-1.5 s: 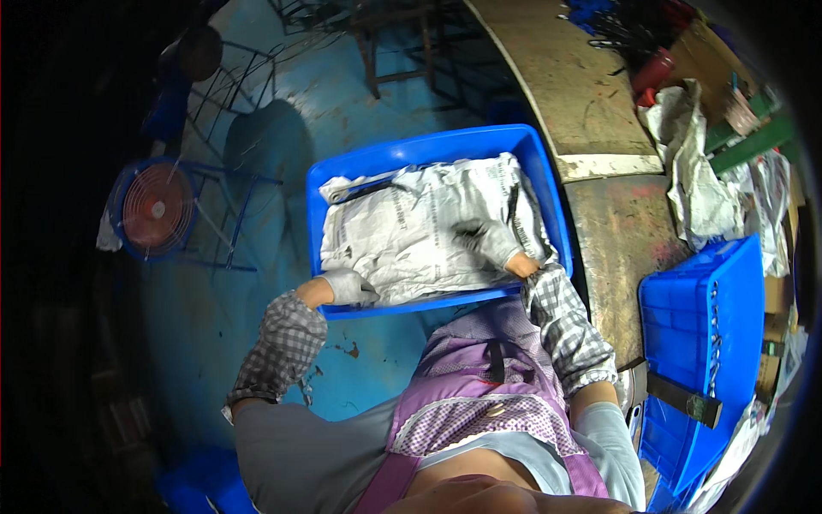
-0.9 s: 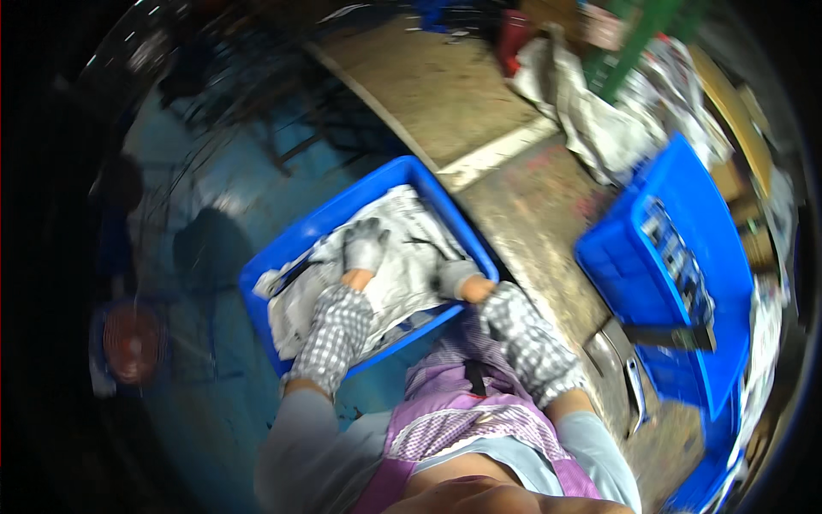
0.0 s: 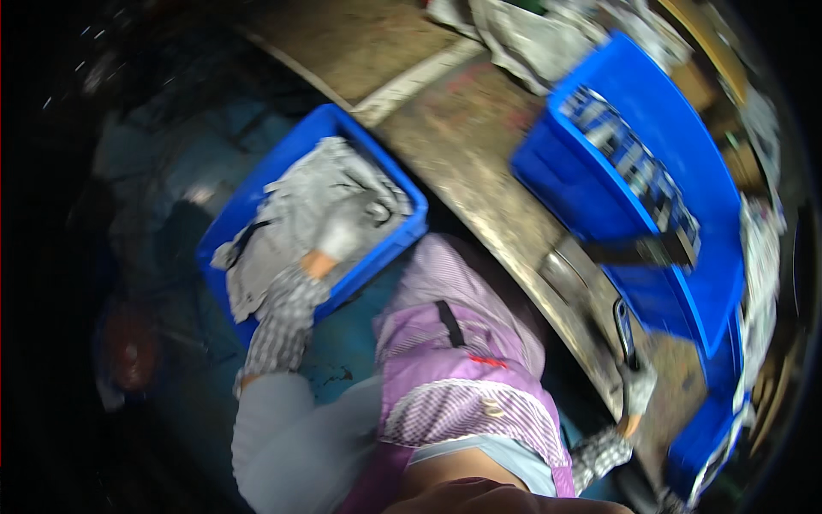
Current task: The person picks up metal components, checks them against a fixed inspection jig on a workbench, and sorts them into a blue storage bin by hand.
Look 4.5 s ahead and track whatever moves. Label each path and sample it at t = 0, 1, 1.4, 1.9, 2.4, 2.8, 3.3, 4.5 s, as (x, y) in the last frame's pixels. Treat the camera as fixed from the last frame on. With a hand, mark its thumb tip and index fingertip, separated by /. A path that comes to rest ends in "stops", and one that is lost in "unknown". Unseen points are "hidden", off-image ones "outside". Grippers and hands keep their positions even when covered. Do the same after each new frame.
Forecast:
black and blue handled metal tool: (625, 337) (600, 247) (415, 227) (383, 190) stops
black and blue handled metal tool: (651, 183) (651, 183) (651, 183) (651, 183) (654, 179) (656, 182) (613, 280) (372, 202)
left hand: (360, 212)/(363, 197) (554, 276)/(534, 260) (411, 245)/(411, 223) (321, 169)/(309, 156) (495, 214)/(504, 199) (552, 284)/(568, 261) (520, 267)/(526, 258) (366, 179)/(367, 192)
right hand: (617, 356)/(628, 344) (575, 283)/(592, 267) (503, 265)/(489, 252) (689, 280)/(682, 269) (646, 189)/(641, 177) (640, 186)/(652, 191) (585, 273)/(587, 267) (535, 286)/(530, 278)

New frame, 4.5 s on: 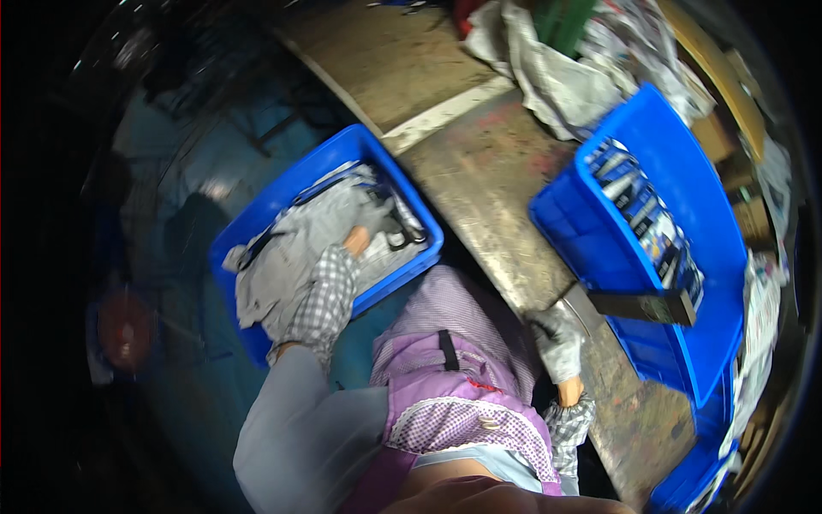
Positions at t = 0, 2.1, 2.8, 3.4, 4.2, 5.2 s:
black and blue handled metal tool: hidden (621, 318) (491, 343) (386, 223) hidden (384, 216)
black and blue handled metal tool: (680, 270) (680, 270) hidden hidden hidden (620, 341)
left hand: (386, 202)/(385, 214) (536, 306)/(534, 289) (509, 321)/(510, 323) (402, 228)/(414, 221) (530, 220)/(540, 205) (520, 318)/(538, 311)
right hand: (538, 326)/(534, 318) (588, 306)/(592, 296) (534, 324)/(523, 314) (557, 351)/(554, 338) (678, 238)/(677, 246) (592, 327)/(591, 324)

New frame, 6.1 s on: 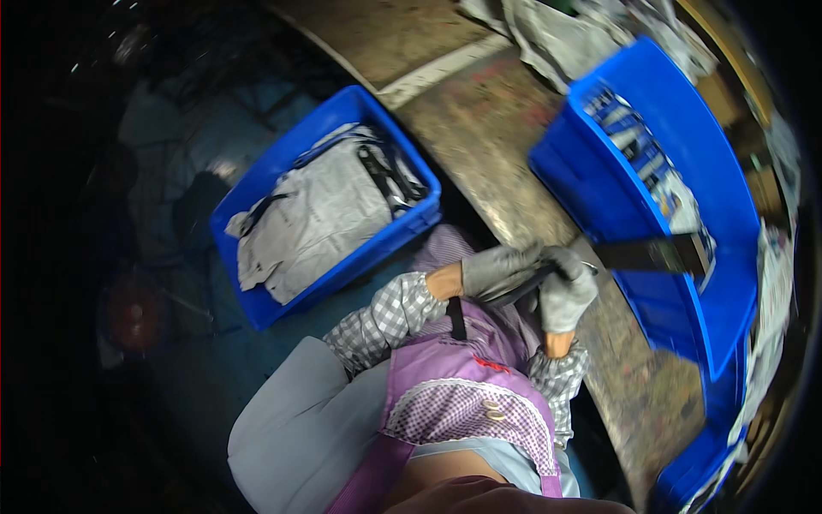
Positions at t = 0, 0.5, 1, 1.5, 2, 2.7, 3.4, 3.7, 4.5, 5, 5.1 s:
black and blue handled metal tool: (514, 285) (372, 191) stops
black and blue handled metal tool: (695, 268) (688, 269) (682, 269) (698, 263) (715, 333) (668, 365) (616, 260) (489, 307) (360, 189) (349, 195) (349, 195)
black and blue handled metal tool: hidden hidden hidden (707, 279) (707, 279) (707, 279) (707, 279) (707, 279) (707, 279) (745, 262) (759, 314)
left hand: (534, 256)/(528, 281) (359, 168)/(353, 185) (399, 166)/(397, 157) (558, 285)/(576, 259) (581, 304)/(595, 292) (531, 287)/(543, 276) (561, 280)/(543, 260) (520, 298)/(517, 300) (367, 191)/(360, 169) (522, 252)/(531, 233) (539, 284)/(551, 264)
right hand: (557, 266)/(553, 251) (549, 300)/(546, 292) (681, 245)/(693, 261) (704, 250)/(700, 241) (724, 338)/(724, 321) (650, 331)/(653, 319) (578, 294)/(605, 278) (543, 278)/(532, 262) (662, 318)/(656, 306) (735, 269)/(729, 271) (746, 301)/(737, 289)

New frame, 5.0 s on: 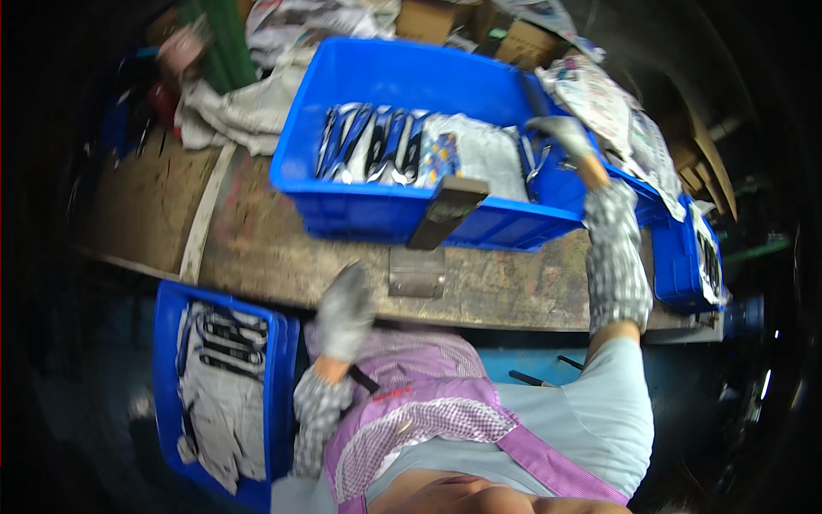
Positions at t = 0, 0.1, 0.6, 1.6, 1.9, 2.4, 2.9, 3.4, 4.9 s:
black and blue handled metal tool: (542, 116) (585, 141) (439, 240) (232, 379) hidden hidden hidden hidden (230, 382)
black and blue handled metal tool: (528, 164) (528, 164) (528, 164) (528, 164) (528, 164) (541, 174) (559, 189) (493, 272) (433, 234)
left hand: (362, 299)/(355, 279) (398, 305)/(392, 283) (390, 288)/(376, 276) (216, 361)/(220, 374) (228, 371)/(208, 369) (296, 276)/(278, 255) (446, 228)/(451, 188) (454, 256)/(468, 254) (410, 287)/(384, 289)
right hand: (539, 130)/(536, 136) (563, 147)/(547, 147) (417, 266)/(417, 252) (395, 302)/(384, 299) (473, 289)/(463, 281) (478, 132)/(486, 133) (538, 168)/(535, 177) (497, 298)/(510, 261) (439, 274)/(436, 260)

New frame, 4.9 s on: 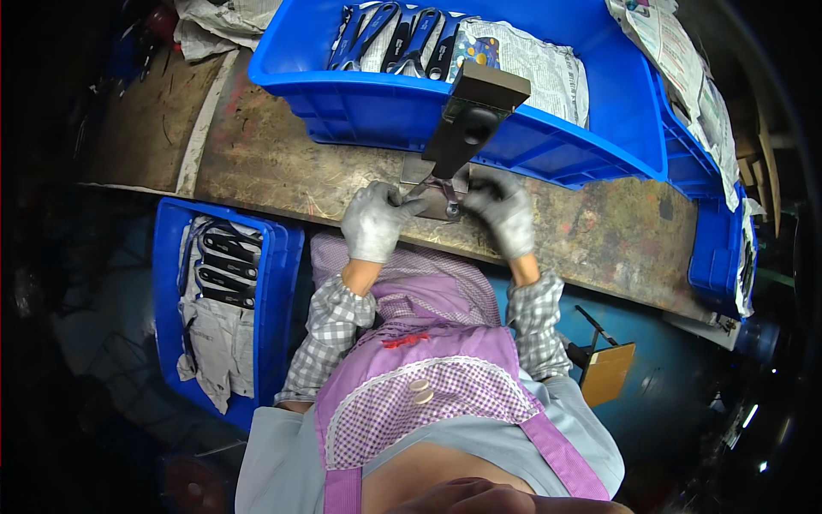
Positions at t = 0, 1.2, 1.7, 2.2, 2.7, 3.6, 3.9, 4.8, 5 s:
black and blue handled metal tool: (459, 148) hidden hidden hidden (221, 311) stops
black and blue handled metal tool: (442, 53) hidden hidden outside (481, 159) (281, 298) (243, 322) (227, 328) (227, 328)
black and blue handled metal tool: (419, 39) (419, 39) (419, 39) (419, 39) (419, 39) hidden hidden (433, 26) outside
left hand: (425, 206)/(395, 205) (232, 270)/(233, 264) (234, 222)/(232, 212) (426, 226)/(421, 188) (384, 217)/(386, 204) (301, 289)/(303, 283) (220, 309)/(229, 322) (356, 205)/(346, 186) (430, 216)/(419, 167)
right hand: (459, 194)/(459, 178) (496, 146)/(479, 138) (410, 26)/(396, 21) (546, 5)/(540, 2) (447, 181)/(448, 169) (386, 217)/(367, 210) (401, 228)/(389, 223) (426, 38)/(440, 53) outside

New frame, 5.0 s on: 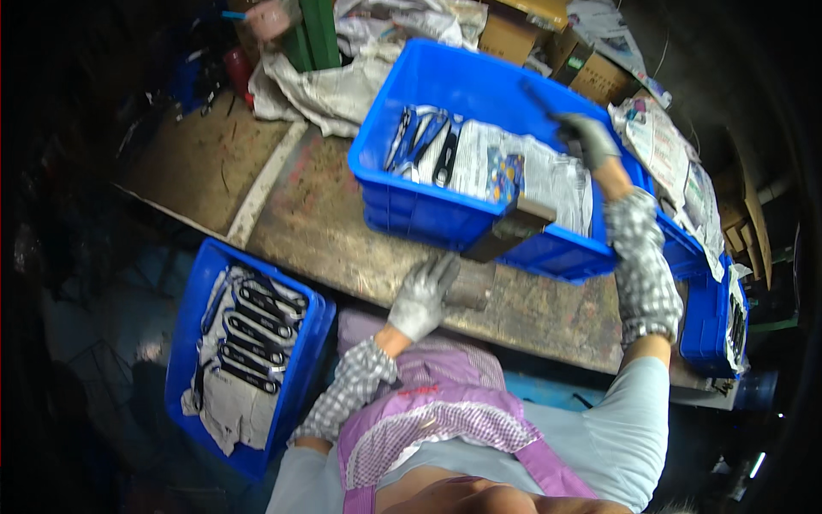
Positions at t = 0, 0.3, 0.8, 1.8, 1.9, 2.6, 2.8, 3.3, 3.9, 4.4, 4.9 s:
black and blue handled metal tool: (552, 113) (635, 246) (506, 264) (271, 369) (248, 372) (238, 387) stops
black and blue handled metal tool: (446, 157) (446, 157) (446, 157) (446, 157) (446, 157) (446, 157) (447, 160) (637, 222) (489, 247) (376, 340) (249, 407)
left hand: (457, 305)/(453, 263) (461, 308)/(454, 267) (422, 301)/(422, 291) (292, 360)/(281, 350) (271, 370)/(262, 362) (260, 385)/(234, 369) (263, 364)/(237, 347) (437, 305)/(442, 286) (458, 292)/(431, 286) (383, 338)/(383, 333) (234, 383)/(222, 385)
right hand: (564, 118)/(552, 120) (638, 245)/(619, 213) (481, 273)/(488, 260) (421, 303)/(408, 295) (427, 300)/(415, 291) (520, 143)/(501, 131) (462, 136)/(450, 133) (590, 211)/(588, 206) (482, 281)/(486, 260) (404, 313)/(383, 310) (538, 263)/(535, 264)

